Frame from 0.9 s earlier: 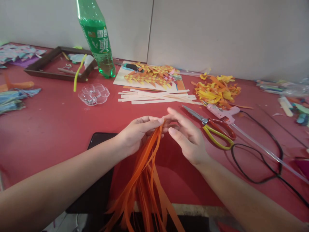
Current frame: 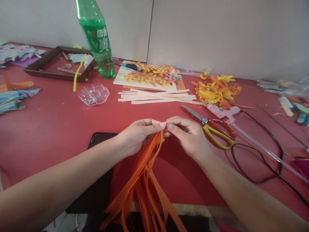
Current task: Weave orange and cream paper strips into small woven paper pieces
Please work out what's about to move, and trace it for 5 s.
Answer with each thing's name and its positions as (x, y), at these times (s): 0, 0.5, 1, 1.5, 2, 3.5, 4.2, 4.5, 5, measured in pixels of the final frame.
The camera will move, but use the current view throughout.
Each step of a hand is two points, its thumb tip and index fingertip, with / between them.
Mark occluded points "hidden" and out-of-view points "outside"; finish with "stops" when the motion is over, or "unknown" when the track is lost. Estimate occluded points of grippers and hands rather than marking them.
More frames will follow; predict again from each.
bundle of orange paper strips: (144, 175) (143, 175) (142, 175) (142, 176) (149, 172) (147, 180) (151, 149) (159, 140) (156, 141)
left hand: (166, 125)/(162, 128) (166, 125)/(164, 128) (169, 126)/(165, 130) (169, 126)/(165, 130) (167, 124)/(162, 124) (168, 122)/(164, 132) (167, 123)/(164, 136) (171, 137)/(169, 149) (162, 150)/(160, 163)
right hand: (168, 126)/(166, 125) (169, 125)/(168, 127) (168, 128)/(167, 128) (170, 126)/(168, 127) (173, 129)/(171, 117) (168, 127)/(166, 128) (181, 100)/(179, 103) (190, 93)/(189, 97) (192, 102)/(193, 107)

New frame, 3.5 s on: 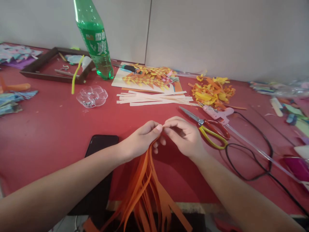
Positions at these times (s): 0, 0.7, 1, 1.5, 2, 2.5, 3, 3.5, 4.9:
bundle of orange paper strips: (146, 180) (149, 151) (157, 142) (154, 143) (154, 126) (157, 146) (147, 148) (145, 165) (142, 164)
left hand: (166, 125)/(162, 134) (165, 126)/(162, 137) (169, 139)/(166, 151) (160, 152)/(158, 164) (128, 123)/(128, 137) (109, 70)/(113, 85) (165, 126)/(155, 139) (167, 131)/(172, 112) (163, 124)/(163, 139)
right hand: (166, 129)/(164, 130) (178, 103)/(176, 105) (187, 96)/(185, 99) (189, 105)/(190, 109) (191, 106)/(191, 109) (224, 137)/(223, 142) (179, 104)/(176, 106) (179, 113)/(177, 116) (185, 123)/(166, 121)

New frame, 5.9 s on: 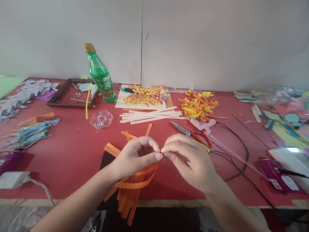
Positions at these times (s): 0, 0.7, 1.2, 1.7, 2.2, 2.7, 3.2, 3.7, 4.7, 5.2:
bundle of orange paper strips: (135, 179) (133, 180) (135, 181) (134, 182) (133, 180) (135, 160) (151, 132) (138, 136) stops
left hand: (162, 156)/(158, 154) (161, 156)/(157, 155) (162, 161)/(160, 156) (161, 166)/(158, 159) (163, 166)/(161, 160) (156, 159)/(153, 165) (138, 134)/(135, 137) unknown
right hand: (167, 151)/(162, 154) (167, 153)/(160, 153) (171, 157)/(164, 150) (172, 162)/(163, 153) (170, 161)/(166, 162) (181, 149)/(180, 148) (194, 131)/(195, 128) (170, 139)/(170, 139) (172, 142)/(171, 142) (172, 142)/(171, 142)

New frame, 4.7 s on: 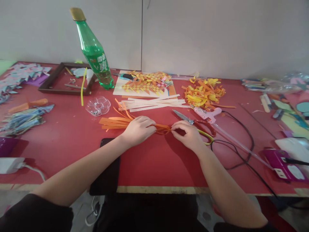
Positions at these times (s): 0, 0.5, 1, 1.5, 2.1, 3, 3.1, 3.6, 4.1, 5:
bundle of orange paper strips: (135, 125) (136, 124) (141, 123) (138, 121) (138, 121) (139, 120) (139, 120) (137, 120) (138, 121) (137, 124)
left hand: (155, 129)/(155, 130) (147, 128)/(147, 128) (132, 119)/(135, 117) (149, 131)/(150, 128) (143, 131)/(146, 130) unknown

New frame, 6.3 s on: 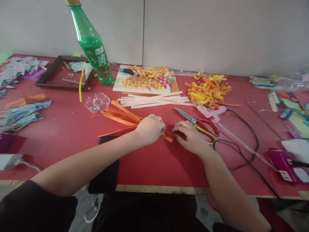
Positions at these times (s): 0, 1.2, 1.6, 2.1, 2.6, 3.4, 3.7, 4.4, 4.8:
left hand: (163, 133)/(162, 133) (150, 123)/(150, 124) (122, 117)/(124, 119) (142, 128)/(147, 115) (163, 128)/(167, 123) (163, 127)/(166, 121) (164, 127)/(166, 122) (167, 128)/(167, 128) (168, 128)/(168, 128)
right hand: (177, 134)/(172, 134) (174, 130)/(172, 130) (173, 130)/(171, 129) (173, 130)/(172, 128) (175, 131)/(169, 127) (173, 138)/(174, 122) (176, 134)/(175, 124) (177, 130)/(175, 127) (176, 131)/(176, 127)

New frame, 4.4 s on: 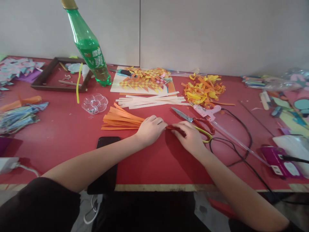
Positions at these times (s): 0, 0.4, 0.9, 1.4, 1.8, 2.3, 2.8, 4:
bundle of orange paper strips: (138, 122) (138, 122) (138, 122) (138, 123) (137, 122) (138, 121) (142, 118) (178, 89)
left hand: (165, 128)/(165, 127) (166, 127)/(166, 128) (166, 128)/(166, 126) (165, 128)/(166, 127) (165, 128)/(165, 128) (168, 123)/(170, 123) (180, 115)/(175, 113) unknown
right hand: (174, 129)/(172, 126) (174, 130)/(173, 127) (166, 143)/(174, 126) (166, 142)/(175, 124) (169, 137)/(175, 124) (175, 130)/(177, 122) (183, 105)/(184, 103) unknown

